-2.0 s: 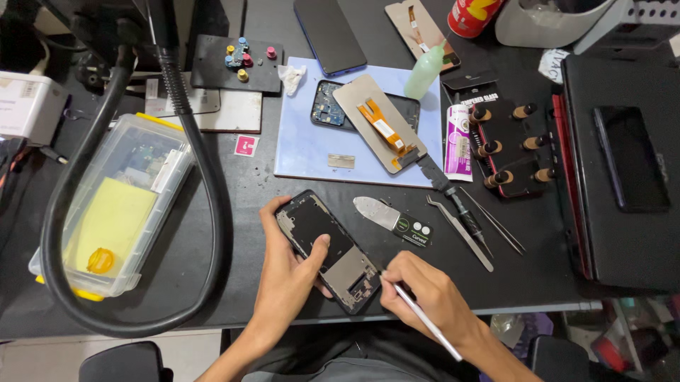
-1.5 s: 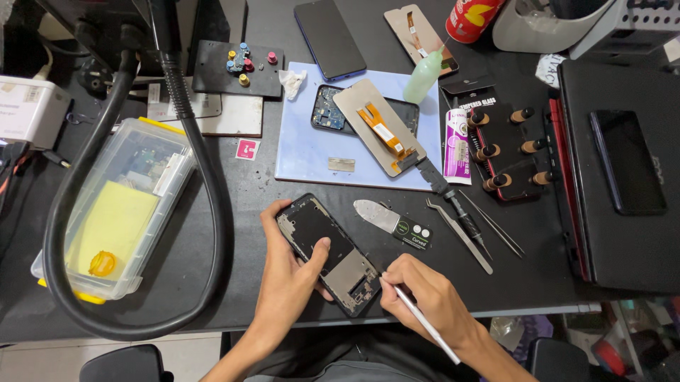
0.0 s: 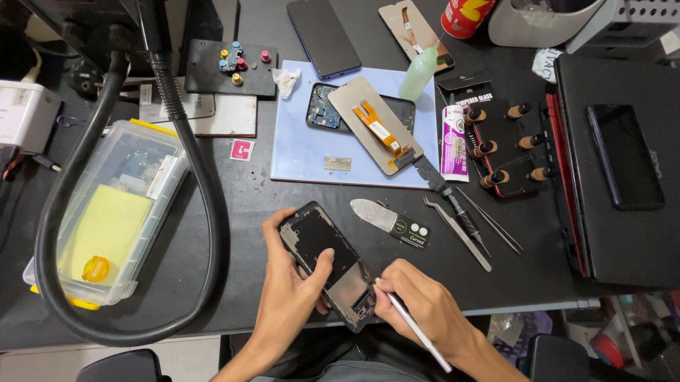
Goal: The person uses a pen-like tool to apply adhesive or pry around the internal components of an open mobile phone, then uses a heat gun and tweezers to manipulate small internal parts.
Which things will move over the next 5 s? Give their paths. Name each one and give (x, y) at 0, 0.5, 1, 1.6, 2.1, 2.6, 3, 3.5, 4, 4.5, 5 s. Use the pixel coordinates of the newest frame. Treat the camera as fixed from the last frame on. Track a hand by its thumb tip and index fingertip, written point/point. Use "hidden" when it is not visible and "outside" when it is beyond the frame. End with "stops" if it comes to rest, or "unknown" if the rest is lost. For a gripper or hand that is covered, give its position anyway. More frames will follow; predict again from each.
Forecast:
black open phone frame: (329, 266) (330, 268) (332, 268) (334, 280) (344, 316) (326, 306) (309, 268) (312, 269) (313, 277) stops
silver pen-like craft knife: (409, 322) (382, 288) (365, 263) (379, 268) (414, 304) (417, 293) (412, 302) (408, 297) (413, 304) (408, 306) (407, 306)
left hand: (330, 253)/(293, 208) (330, 253)/(295, 210) (328, 253)/(295, 210) (333, 267)/(311, 212) (348, 299)/(345, 249) (334, 293)/(325, 211) (337, 301)/(312, 217) (329, 302)/(319, 214) (345, 309)/(319, 220) stops
right hand: (378, 293)/(385, 285) (354, 265)/(361, 255) (337, 241)/(341, 229) (352, 247)/(359, 238) (385, 281)/(393, 272) (385, 279)/(391, 269) (382, 280)/(390, 268) (379, 275)/(385, 264) (380, 281)/(384, 268) stops

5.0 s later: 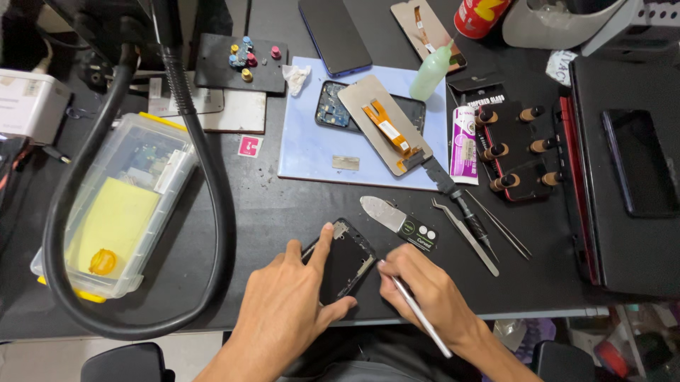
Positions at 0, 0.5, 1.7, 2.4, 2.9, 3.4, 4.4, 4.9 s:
black open phone frame: (320, 276) (320, 276) (318, 275) (325, 291) (326, 290) (327, 289) (311, 254) (327, 257)
silver pen-like craft knife: (412, 307) (414, 301) (422, 282) (421, 290) (412, 308) (409, 297) (430, 286) (448, 325)
left hand: (347, 309)/(324, 222) (348, 308)/(325, 220) (338, 306)/(324, 220) (344, 323)/(342, 231) (346, 327)/(337, 240) (341, 325)/(338, 240) (313, 277)/(347, 232) (325, 288)/(359, 259)
right hand: (385, 280)/(386, 266) (382, 278)/(388, 272) (396, 257)/(405, 251) (399, 271)/(404, 257) (385, 287)/(394, 278) (384, 277)/(389, 270) (396, 270)/(406, 264) (410, 298)/(421, 293)

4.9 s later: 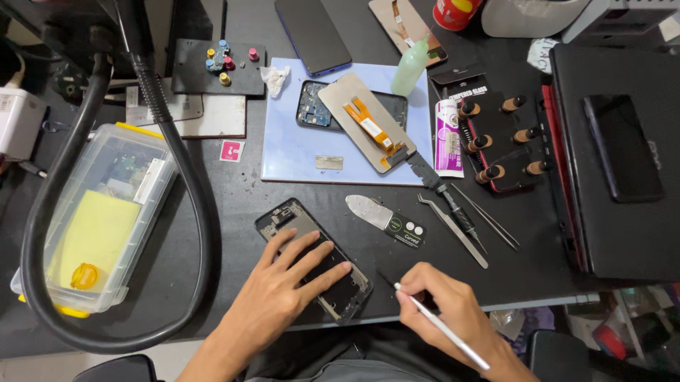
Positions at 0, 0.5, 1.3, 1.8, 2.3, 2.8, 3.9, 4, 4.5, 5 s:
silver pen-like craft knife: (437, 323) (433, 334) (426, 329) (420, 318) (430, 330) (418, 326) (402, 305) (405, 304) (389, 305) (377, 293)
left hand: (312, 291)/(345, 261) (318, 291)/(347, 255) (317, 288)/(346, 254) (315, 284)/(344, 250) (322, 293)/(345, 257) (314, 284)/(344, 250) (291, 292)/(332, 254) (289, 295)/(330, 254) (284, 301)/(320, 261) (311, 278)/(298, 264)
right hand: (399, 297)/(409, 291) (395, 310)/(406, 301) (392, 308)/(403, 298) (388, 300)/(397, 291) (390, 304)/(402, 300) (386, 300)/(395, 294) (369, 279)/(377, 271) (373, 279)/(382, 271) (358, 284)/(364, 274) (346, 270)/(352, 262)

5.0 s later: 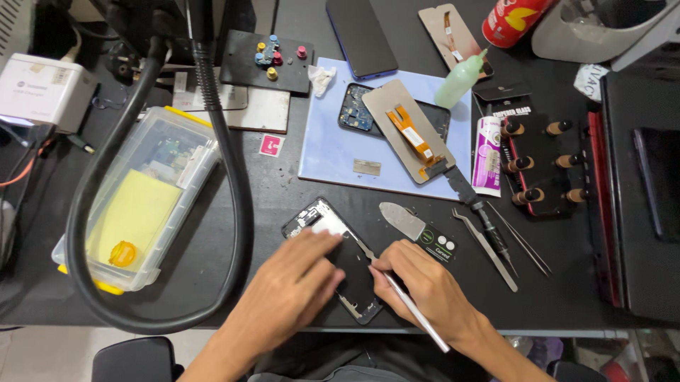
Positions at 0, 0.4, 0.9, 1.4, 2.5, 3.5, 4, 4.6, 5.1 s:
black open phone frame: (334, 260) (340, 259) (338, 262) (341, 272) (366, 295) stops
silver pen-like craft knife: (406, 301) (409, 307) (416, 295) (416, 303) (414, 301) (405, 290) (411, 295) (408, 279) (424, 299)
left hand: (340, 280)/(329, 264) (374, 326)/(324, 228) (377, 338)/(353, 246) (378, 345)/(350, 248) (402, 376)/(370, 275) (398, 375)/(369, 280) (396, 378)/(371, 279) stops
right hand: (375, 275)/(383, 268) (381, 289)/(391, 274) (385, 272)/(394, 259) (387, 281)/(394, 269) (386, 281)/(393, 268) (379, 270)/(385, 258) (380, 270)/(390, 263) (379, 261)/(386, 252) (389, 277)/(397, 270)

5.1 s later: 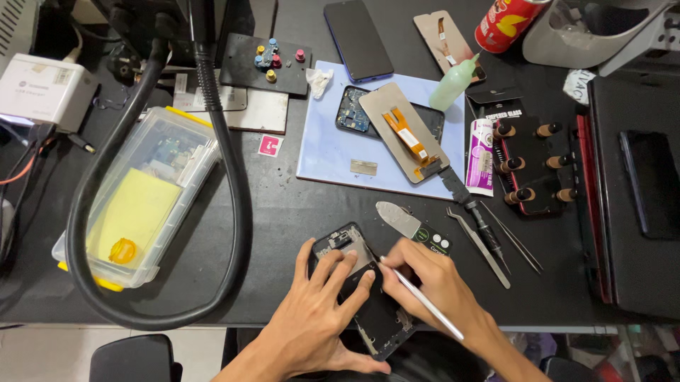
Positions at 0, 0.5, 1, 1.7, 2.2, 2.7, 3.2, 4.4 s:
silver pen-like craft knife: (416, 294) (426, 314) (422, 314) (423, 316) (416, 307) (411, 295) (405, 277) (436, 330)
right hand: (383, 274)/(391, 266) (394, 287)/(402, 270) (390, 289)/(400, 279) (391, 291)/(400, 281) (387, 284)/(393, 271) (384, 275)/(389, 262) (378, 259)/(384, 249) (404, 307)/(410, 294)

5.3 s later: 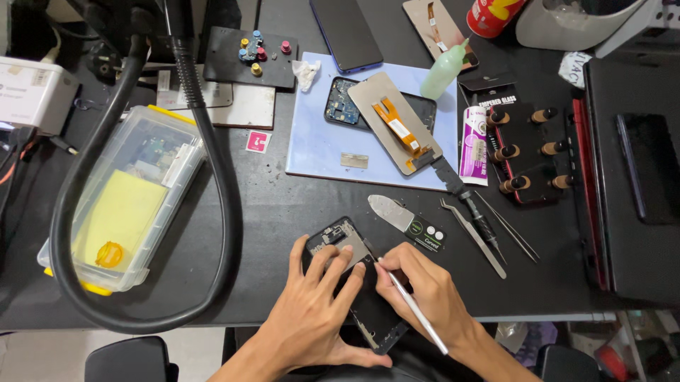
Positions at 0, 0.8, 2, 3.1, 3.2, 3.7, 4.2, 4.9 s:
black open phone frame: (357, 284) (356, 284) (360, 285) (360, 285) (358, 286) (361, 282) (359, 287) (376, 279)
silver pen-like craft knife: (407, 299) (414, 301) (399, 279) (421, 299) (436, 321) (459, 362) (422, 312) (459, 252)
left hand: (388, 364)/(355, 267) (392, 361)/(358, 266) (393, 361)/(356, 272) (391, 362)/(358, 270) (391, 361)/(359, 271) (393, 364)/(359, 270) (392, 365)/(359, 271) (402, 350)/(366, 259)
right hand: (380, 275)/(387, 265) (382, 279)/(389, 271) (368, 261)/(378, 252) (386, 277)/(393, 270) (402, 300)/(408, 292) (429, 336)/(438, 331) (390, 286)/(398, 280) (443, 241)/(437, 220)

